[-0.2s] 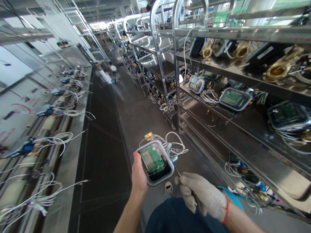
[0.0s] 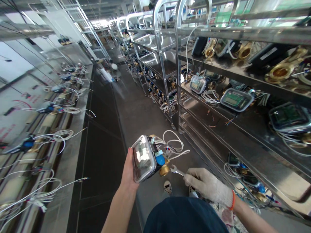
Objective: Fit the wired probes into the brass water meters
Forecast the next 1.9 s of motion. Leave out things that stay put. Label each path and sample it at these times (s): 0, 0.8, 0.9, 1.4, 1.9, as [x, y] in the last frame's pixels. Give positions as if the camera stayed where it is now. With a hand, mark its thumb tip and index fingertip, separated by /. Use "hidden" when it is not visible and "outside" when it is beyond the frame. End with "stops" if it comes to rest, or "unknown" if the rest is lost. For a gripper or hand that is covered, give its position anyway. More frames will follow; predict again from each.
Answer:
brass water meter with clear cover and wired probes: [148, 159] [154, 159] [149, 159] [153, 165] [157, 163]
left hand: [135, 150]/[143, 146] [139, 151]/[151, 147] [137, 150]/[146, 147] [144, 151]/[153, 152] [141, 151]/[153, 149]
right hand: [186, 177]/[190, 188] [182, 170]/[183, 182] [185, 171]/[189, 181] [182, 180]/[183, 186] [180, 169]/[182, 182]

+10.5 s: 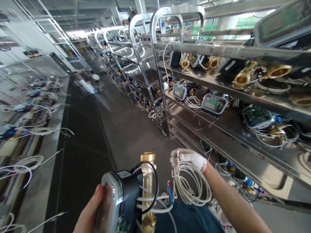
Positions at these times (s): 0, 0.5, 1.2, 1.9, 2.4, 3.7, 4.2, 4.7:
brass water meter with clear cover and wired probes: [124, 202] [113, 204] [153, 228] [159, 232] [160, 232] [155, 218] [140, 183] [144, 184]
steel open-end wrench: hidden hidden hidden hidden hidden hidden [148, 221] [156, 221]
right hand: [183, 157]/[173, 154] [200, 149]/[200, 153] [186, 172]/[181, 168] [176, 190]/[173, 185] [185, 185]/[184, 184] [187, 148]/[184, 149] [177, 198]/[177, 202] [167, 189]/[175, 191]

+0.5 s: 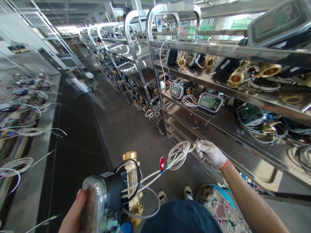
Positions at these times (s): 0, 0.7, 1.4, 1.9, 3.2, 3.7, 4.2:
brass water meter with clear cover and wired probes: [110, 202] [151, 222] [157, 227] [158, 227] [153, 213] [138, 180] [141, 181]
steel open-end wrench: hidden hidden hidden hidden hidden [145, 218] [154, 217]
right hand: [197, 145]/[197, 149] [183, 167]/[178, 163] [174, 186]/[171, 181] [183, 180]/[181, 180] [184, 145]/[181, 146] [174, 194]/[174, 197] [165, 186]/[172, 188]

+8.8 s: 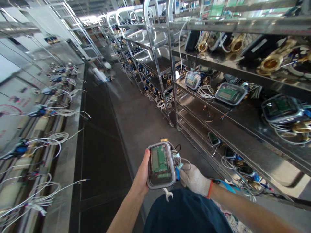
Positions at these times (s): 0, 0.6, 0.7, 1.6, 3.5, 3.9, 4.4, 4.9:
brass water meter with clear cover and wired probes: [162, 165] [153, 160] [150, 160] [159, 162] [153, 159] [152, 164] [154, 164] [165, 165]
steel open-end wrench: [167, 192] [165, 179] [179, 176] [183, 190] [179, 171] [178, 171] [179, 171] hidden
left hand: [151, 151]/[162, 151] [139, 153]/[149, 147] [136, 153]/[146, 148] [143, 154]/[153, 154] [137, 152]/[148, 150] [144, 154]/[149, 152] [145, 153]/[151, 152] [154, 159]/[159, 161]
right hand: [177, 168]/[177, 178] [168, 184]/[168, 190] [182, 179]/[184, 186] [175, 172]/[178, 183] [181, 171]/[185, 183] [182, 172]/[188, 180] [182, 173]/[186, 180] unknown

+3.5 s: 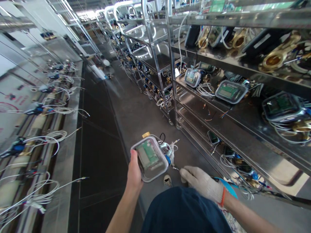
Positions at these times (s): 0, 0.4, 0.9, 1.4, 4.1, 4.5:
brass water meter with clear cover and wired probes: [151, 158] [150, 163] [152, 162] [164, 163] [159, 158] [154, 155]
steel open-end wrench: [178, 170] [177, 170] [177, 170] hidden hidden [169, 180]
left hand: [135, 151]/[146, 148] [142, 152]/[148, 150] [144, 152]/[149, 151] [153, 157]/[157, 160] [146, 149]/[155, 150] [145, 153]/[150, 148]

